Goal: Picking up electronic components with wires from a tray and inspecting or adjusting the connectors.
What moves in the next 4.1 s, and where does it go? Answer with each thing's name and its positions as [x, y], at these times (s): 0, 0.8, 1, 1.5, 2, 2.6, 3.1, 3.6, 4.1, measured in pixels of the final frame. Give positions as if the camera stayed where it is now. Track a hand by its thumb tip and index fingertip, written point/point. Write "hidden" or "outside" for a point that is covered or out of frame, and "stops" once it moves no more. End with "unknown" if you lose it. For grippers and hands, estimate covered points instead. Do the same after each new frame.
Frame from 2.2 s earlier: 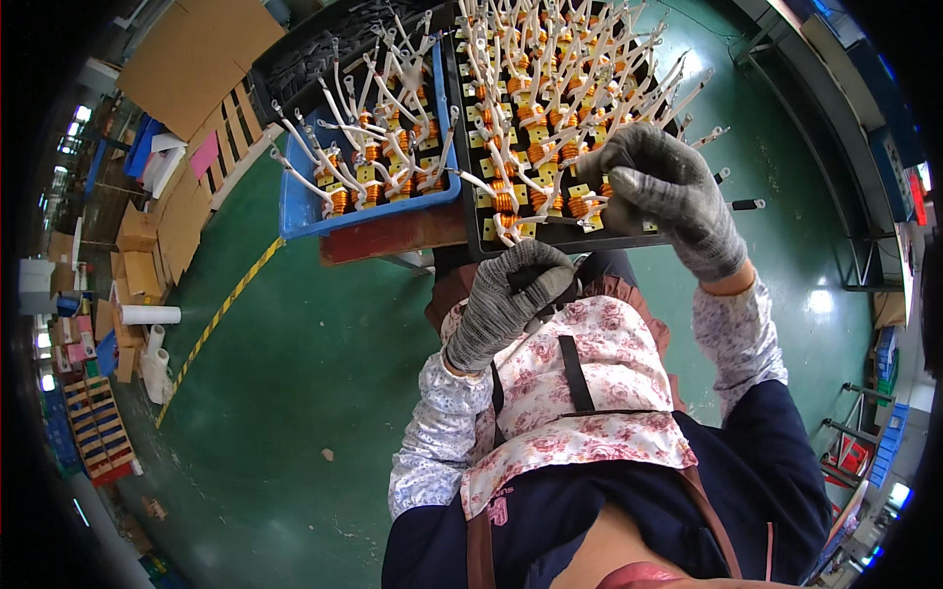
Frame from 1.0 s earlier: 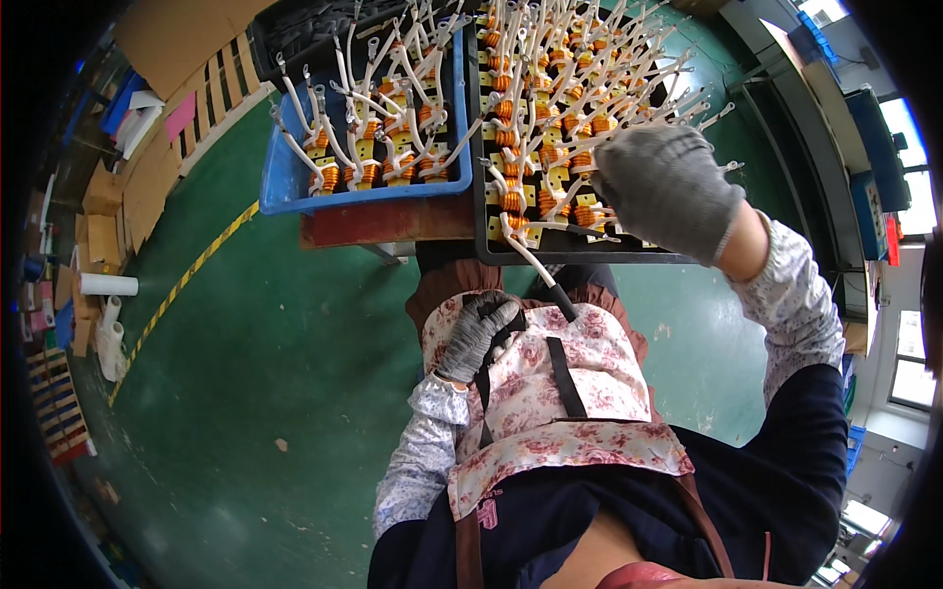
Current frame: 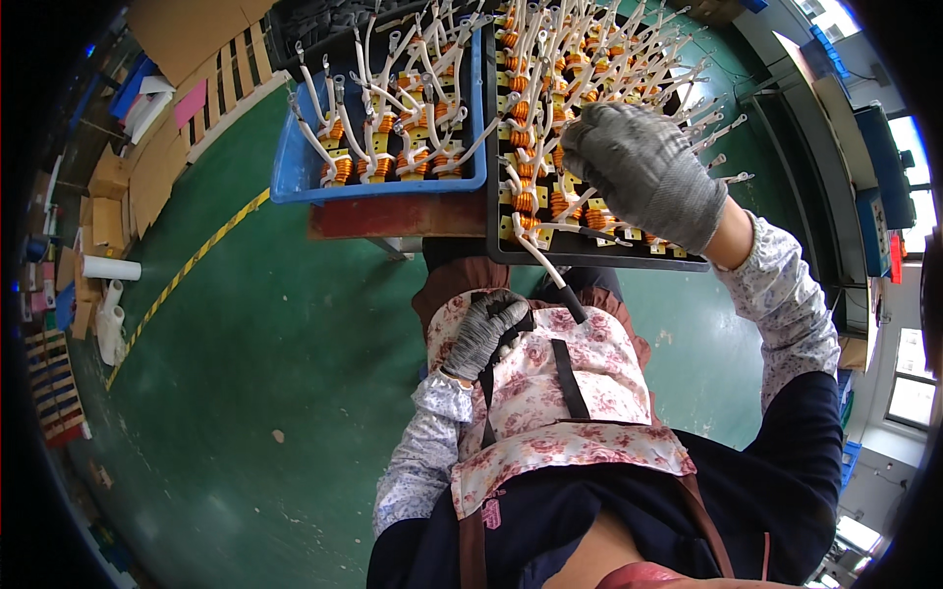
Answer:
bunch of black sleeves: [514, 325] [513, 325] [514, 324] [516, 322] [510, 331] [512, 318] [521, 312] [513, 318] [493, 252]
left hand: [525, 306]/[523, 303] [524, 306]/[523, 301] [525, 305]/[523, 302] [525, 305]/[523, 301] [515, 314]/[515, 319] [506, 286]/[517, 291] [517, 267]/[532, 268] [520, 258]/[525, 257] [489, 219]/[497, 203]
right hand: [581, 161]/[577, 151] [568, 183]/[561, 161] [562, 178]/[559, 163] [622, 199]/[613, 156] [630, 158]/[619, 139] [617, 161]/[612, 145] [541, 286]/[527, 233] [536, 307]/[535, 266] [579, 273]/[584, 237]

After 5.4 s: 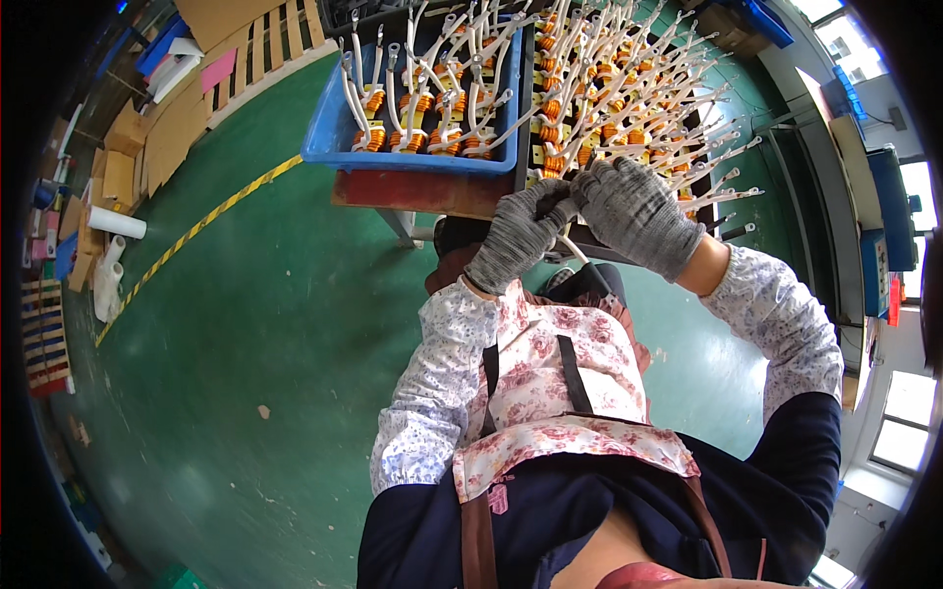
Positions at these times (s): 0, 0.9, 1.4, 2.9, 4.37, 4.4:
bunch of black sleeves: [548, 206] [529, 232] [527, 233] [549, 322] [512, 354] [507, 351]
left hand: [576, 203]/[575, 196] [542, 200]/[554, 195] [560, 243]/[561, 218] [567, 314]/[571, 312] [518, 347]/[527, 342] [512, 344]/[522, 340]
right hand: [594, 201]/[593, 187] [584, 201]/[580, 181] [584, 212]/[583, 189] [699, 402]/[692, 387] [699, 280]/[665, 263] [696, 277]/[662, 258]

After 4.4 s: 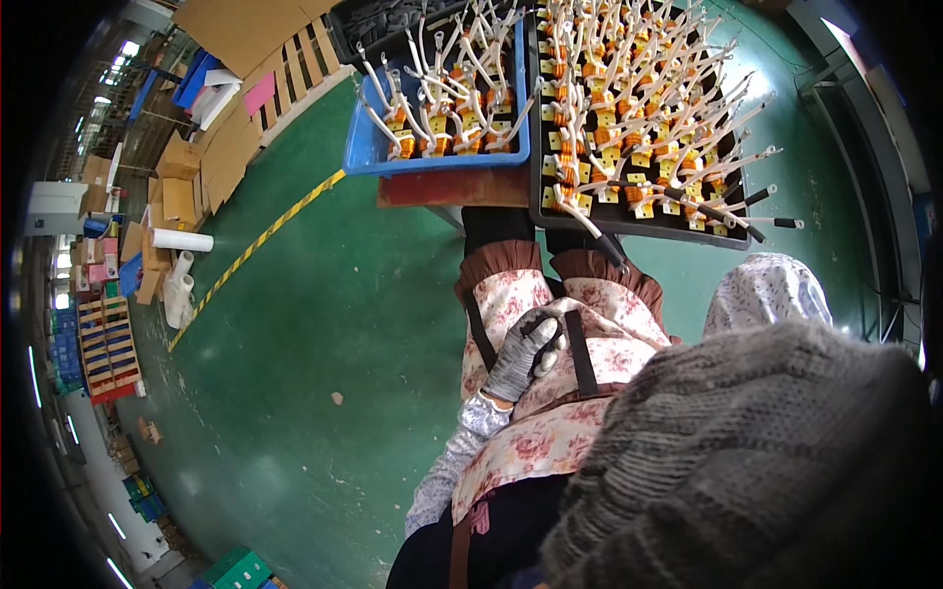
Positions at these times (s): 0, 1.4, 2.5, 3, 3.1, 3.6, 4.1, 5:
bunch of black sleeves: [545, 333] [547, 302] [551, 302] [549, 301] [548, 302] [541, 289] [530, 264] [536, 255]
left hand: [549, 326]/[559, 322] [548, 289]/[557, 285] [550, 289]/[558, 285] [554, 289]/[562, 287] [554, 289]/[561, 286] [550, 281]/[557, 278] [546, 256]/[554, 246] [582, 251]/[584, 228]
right hand: [602, 251]/[595, 236] [594, 105]/[611, 112] [600, 124]/[609, 116] [603, 126]/[601, 128] [595, 131]/[598, 131] [582, 130]/[577, 117] [584, 130]/[583, 120] [573, 245]/[546, 218]

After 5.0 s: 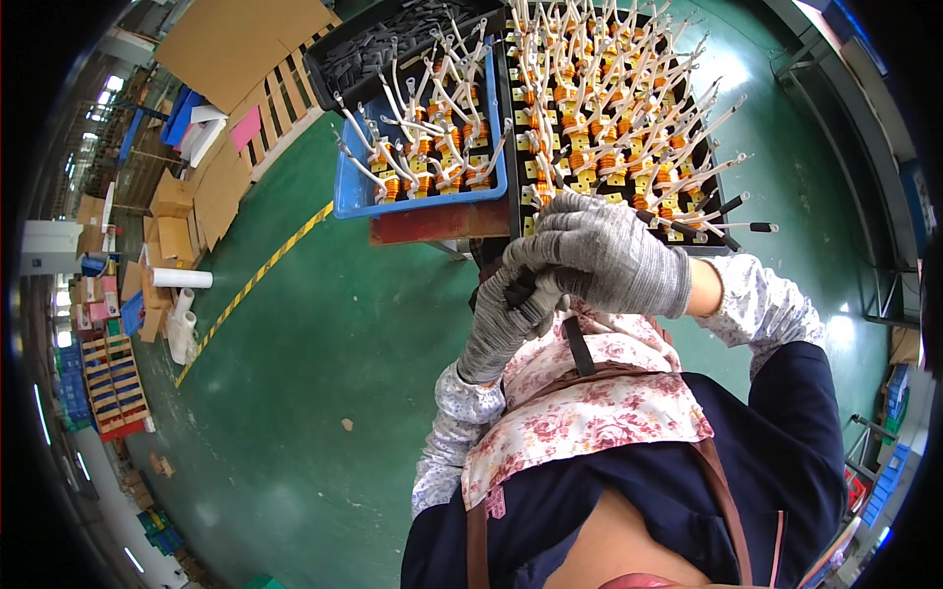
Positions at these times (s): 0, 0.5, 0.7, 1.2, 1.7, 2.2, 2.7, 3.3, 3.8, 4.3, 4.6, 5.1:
bunch of black sleeves: [519, 292] [539, 307] [547, 313] [521, 320] [528, 322] [530, 324] [529, 325] [524, 313] [523, 305] [562, 305] [578, 285] [585, 289]
left hand: [560, 286]/[562, 261] [543, 290]/[562, 280] [555, 291]/[574, 291] [528, 302]/[546, 296] [535, 305]/[550, 299] [538, 307]/[550, 301] [536, 310]/[549, 304] [533, 299]/[548, 293] [521, 285]/[548, 277] [565, 272]/[582, 264] [559, 269]/[594, 266] [581, 260]/[597, 267]
right hand: [551, 281]/[524, 260] [539, 301]/[509, 294] [554, 189]/[531, 185] [537, 115]/[561, 113] [534, 122]/[551, 116] [548, 124]/[545, 113] [557, 150]/[572, 144] [544, 156]/[547, 143] [537, 144]/[545, 134] [577, 272]/[568, 244] [576, 308]/[576, 238] [612, 273]/[613, 229]

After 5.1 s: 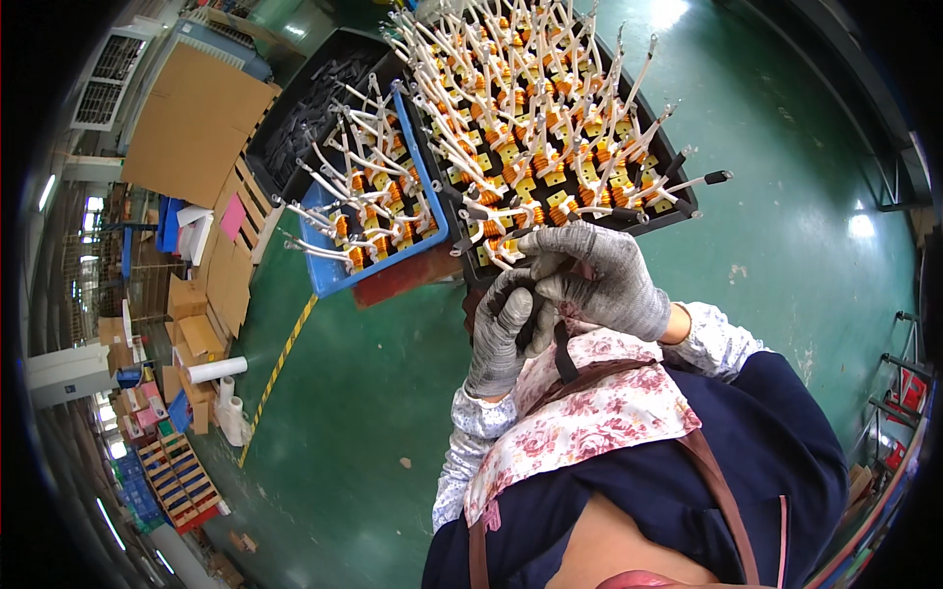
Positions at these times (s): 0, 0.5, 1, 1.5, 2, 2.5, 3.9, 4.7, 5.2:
bunch of black sleeves: [526, 312] [539, 314] [521, 333] [518, 330] [513, 332] [530, 334] [517, 323] [507, 340] [511, 341]
black sleeve: hidden hidden [627, 127] [621, 121] [614, 142] [614, 155] [614, 163] hidden hidden
left hand: [507, 290]/[538, 284] [549, 297]/[565, 292] [524, 316]/[540, 314] [524, 314]/[541, 310] [520, 318]/[536, 312] [537, 315]/[550, 311] [520, 305]/[538, 294] [511, 321]/[531, 316] [516, 321]/[535, 317]
right hand: [544, 291]/[529, 249] [605, 221]/[566, 204] [638, 135]/[634, 123] [631, 136]/[632, 123] [622, 154]/[614, 136] [618, 154]/[630, 152] [539, 304]/[522, 249] [605, 136]/[585, 117] [610, 122]/[585, 120]

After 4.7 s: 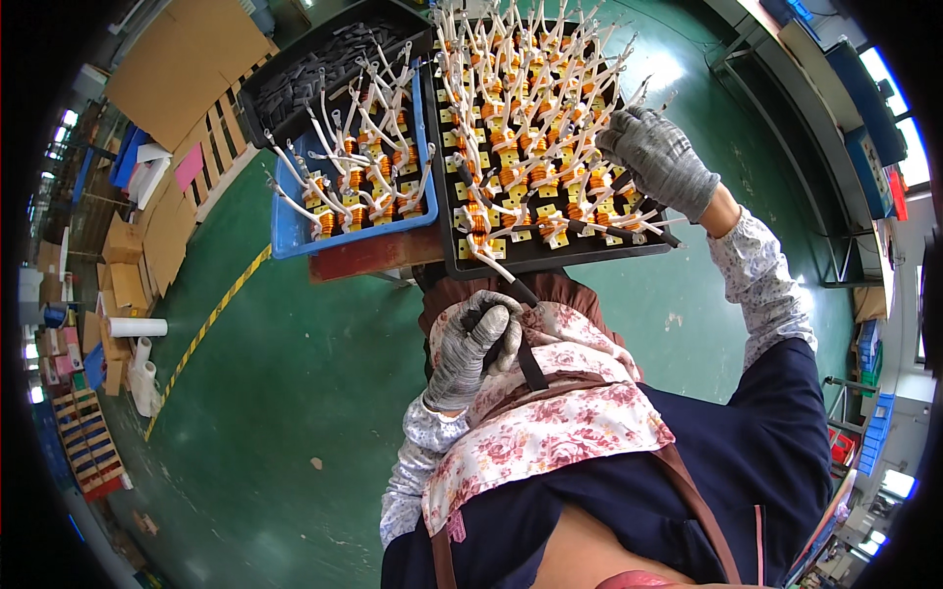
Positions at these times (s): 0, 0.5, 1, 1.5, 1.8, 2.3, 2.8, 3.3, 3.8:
bunch of black sleeves: [489, 330] [492, 332] [496, 332] [490, 332] [500, 332] [500, 333] [499, 333] [497, 334] [510, 323]
black sleeve: [604, 133] [595, 130] [589, 142] [600, 159] [595, 162] [591, 162] [586, 162] [584, 160] [616, 182]
left hand: [499, 310]/[515, 310] [502, 311]/[519, 311] [506, 310]/[523, 310] [498, 312]/[513, 313] [509, 311]/[523, 312] [511, 311]/[525, 312] [512, 311]/[527, 314] [505, 311]/[525, 314] [491, 288]/[529, 291]
right hand: [615, 160]/[601, 139] [619, 151]/[597, 143] [609, 161]/[586, 147] [597, 171]/[579, 146] [590, 179]/[586, 168] [586, 178]/[577, 168] [582, 176]/[575, 161] [581, 177]/[573, 164] [532, 321]/[508, 250]

